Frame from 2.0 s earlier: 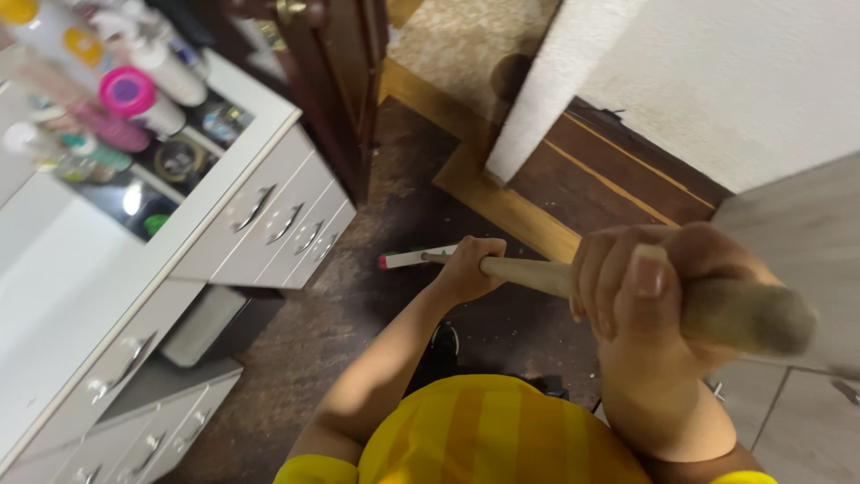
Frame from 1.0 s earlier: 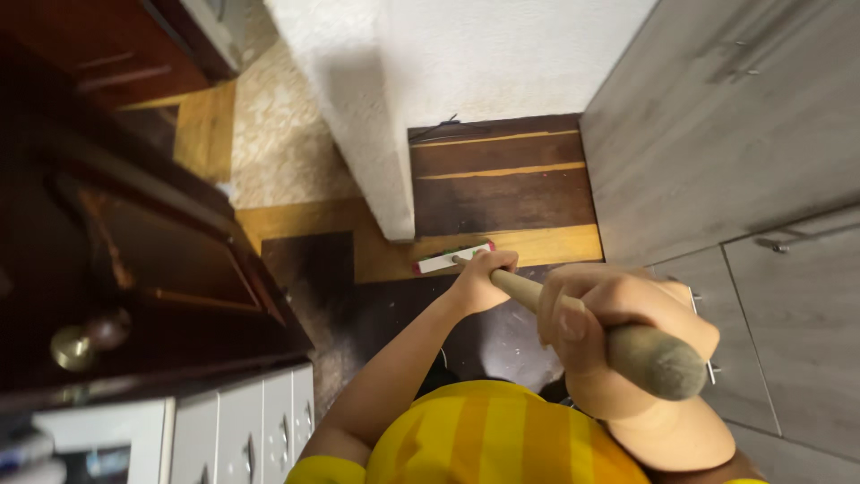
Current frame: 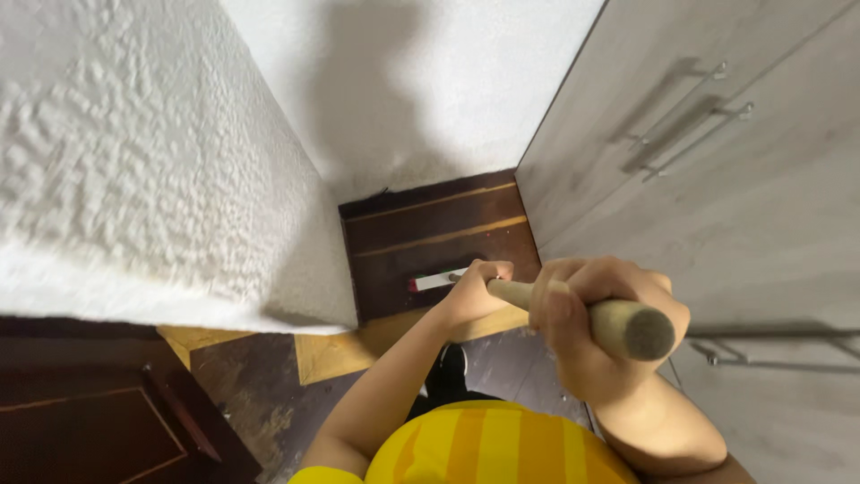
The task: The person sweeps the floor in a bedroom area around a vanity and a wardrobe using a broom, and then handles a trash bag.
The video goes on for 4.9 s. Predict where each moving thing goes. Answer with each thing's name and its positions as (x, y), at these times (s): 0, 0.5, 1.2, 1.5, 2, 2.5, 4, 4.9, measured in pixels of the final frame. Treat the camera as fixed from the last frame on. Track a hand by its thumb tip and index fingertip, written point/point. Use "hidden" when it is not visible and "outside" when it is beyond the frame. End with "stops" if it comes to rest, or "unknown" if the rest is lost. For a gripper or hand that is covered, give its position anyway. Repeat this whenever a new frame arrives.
broom with wooden handle: (486, 285) (503, 134) outside outside outside (441, 28) stops
black plastic hanger: (380, 200) (380, 200) (380, 200) (380, 200) (380, 200) (380, 200) (361, 193) (376, 168)
left hand: (516, 296)/(493, 292) (521, 214)/(502, 209) (483, 92)/(486, 88) (477, 34)/(467, 34) (467, 3)/outside (430, 45)/(409, 23) (357, 204)/(348, 198) (357, 196)/(345, 190)
right hand: (557, 278)/(566, 317) (549, 90)/(558, 117) outside outside outside (447, 47)/outside (385, 196)/(375, 188) (383, 141)/(377, 129)

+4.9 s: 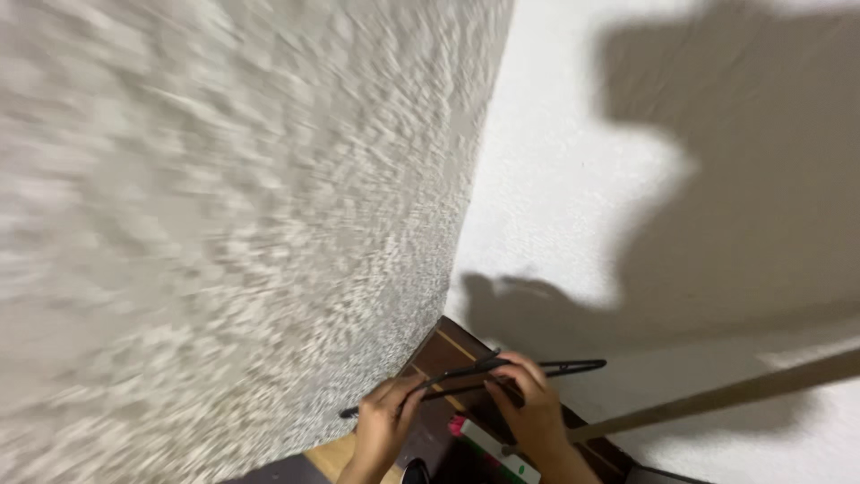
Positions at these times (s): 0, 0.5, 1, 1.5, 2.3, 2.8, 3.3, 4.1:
black plastic hanger: (468, 379) (425, 380) outside outside outside outside outside outside
left hand: (422, 388)/(421, 372) (356, 410)/(348, 402) outside outside outside outside outside outside
right hand: (492, 378)/(500, 366) (488, 351)/(486, 341) outside outside outside outside outside outside

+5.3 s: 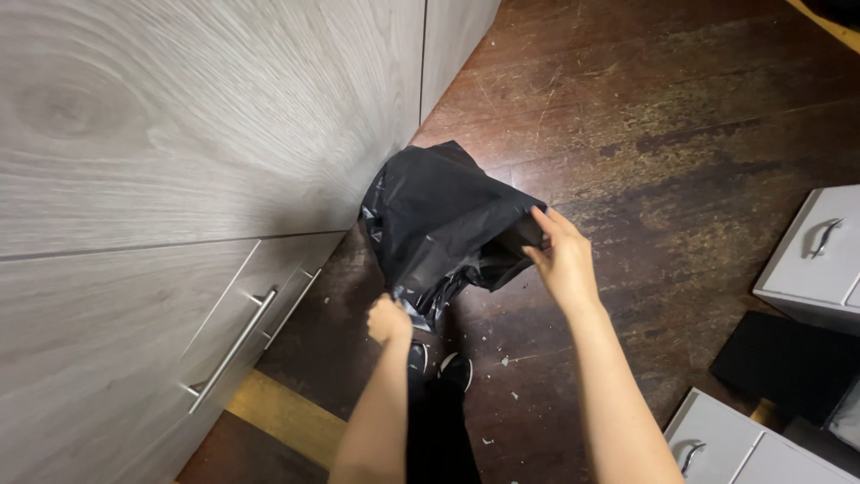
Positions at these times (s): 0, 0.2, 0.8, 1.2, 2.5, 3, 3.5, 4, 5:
black trash bag: (443, 229) (449, 240) (488, 284) (564, 374) outside outside outside outside outside
left hand: (400, 300)/(387, 302) (382, 298)/(370, 290) (414, 237)/(402, 231) (687, 376)/(646, 347) outside outside outside outside outside
right hand: (528, 252)/(538, 208) (545, 258)/(550, 230) (705, 381)/(730, 333) outside outside outside outside outside outside

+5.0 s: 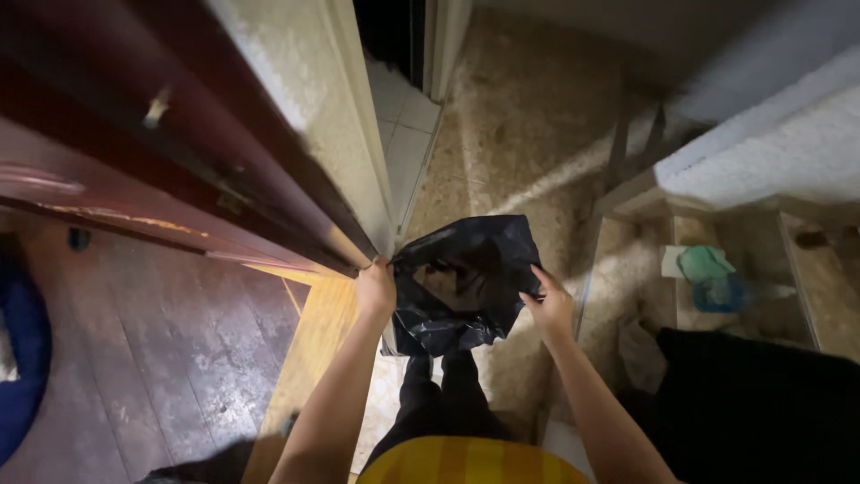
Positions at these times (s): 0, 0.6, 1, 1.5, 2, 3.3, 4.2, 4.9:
black trash bag: (460, 285) (443, 270) (439, 272) (440, 261) (440, 261) hidden hidden hidden
left hand: (391, 267)/(388, 267) (399, 258)/(399, 257) (452, 258)/(451, 256) (542, 274)/(522, 271) (644, 472)/outside outside outside outside
right hand: (521, 297)/(533, 268) (491, 277)/(492, 242) (488, 271)/(488, 252) (552, 291)/(559, 296) outside outside outside outside

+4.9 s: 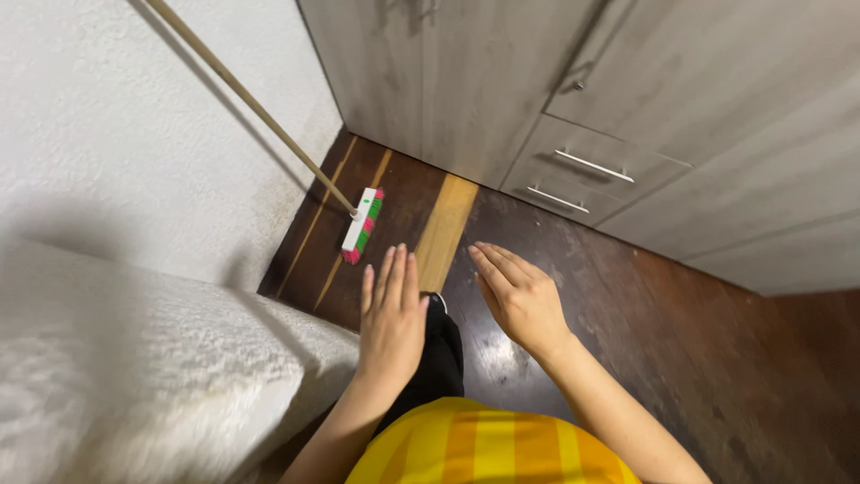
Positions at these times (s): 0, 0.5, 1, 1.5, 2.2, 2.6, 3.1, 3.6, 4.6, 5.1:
broom with wooden handle: (275, 128) (275, 128) (275, 128) (275, 128) (235, 106) (241, 86) (344, 134) (412, 155) (430, 164) (406, 154)
left hand: (427, 299)/(410, 255) (371, 208)/(339, 171) (309, 119)/(276, 95) (237, 32)/(198, 10) outside outside (279, 28)/(276, 30) (342, 47)/(338, 58) (404, 51)/(399, 63) (394, 42)/(387, 54)
right hand: (480, 276)/(475, 248) (395, 153)/(381, 127) (306, 68)/(286, 49) outside outside outside outside outside outside outside

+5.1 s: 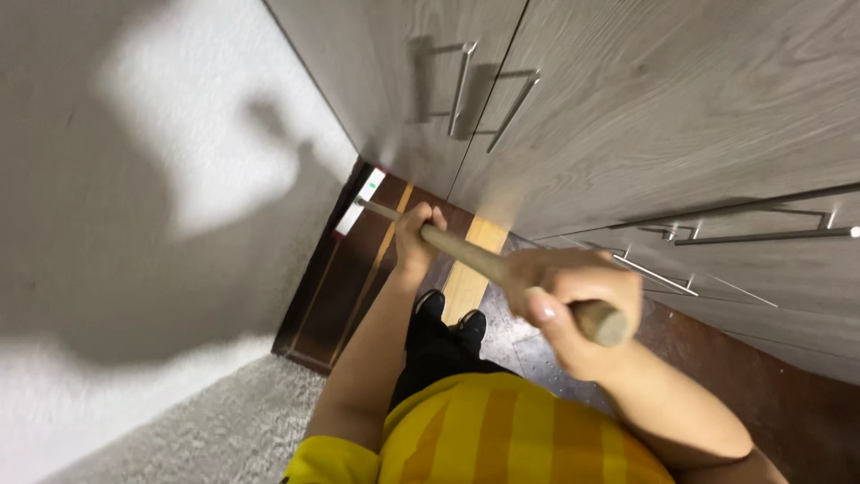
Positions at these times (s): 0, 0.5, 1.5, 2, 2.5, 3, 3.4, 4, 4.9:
broom with wooden handle: (433, 235) (481, 250) (507, 306) (456, 337) (476, 376) (386, 394) (403, 411) (383, 434) outside
left hand: (439, 208)/(429, 226) (495, 239)/(478, 252) (507, 281)/(494, 286) (446, 302)/(444, 307) (478, 319)/(469, 327) (404, 326)/(396, 335) (426, 341)/(419, 349) (401, 357)/(394, 367) (458, 392)/(450, 402)
right hand: (531, 292)/(569, 329) (634, 322)/(656, 374) (722, 435)/(736, 475) (597, 452)/(645, 465) outside outside outside outside outside

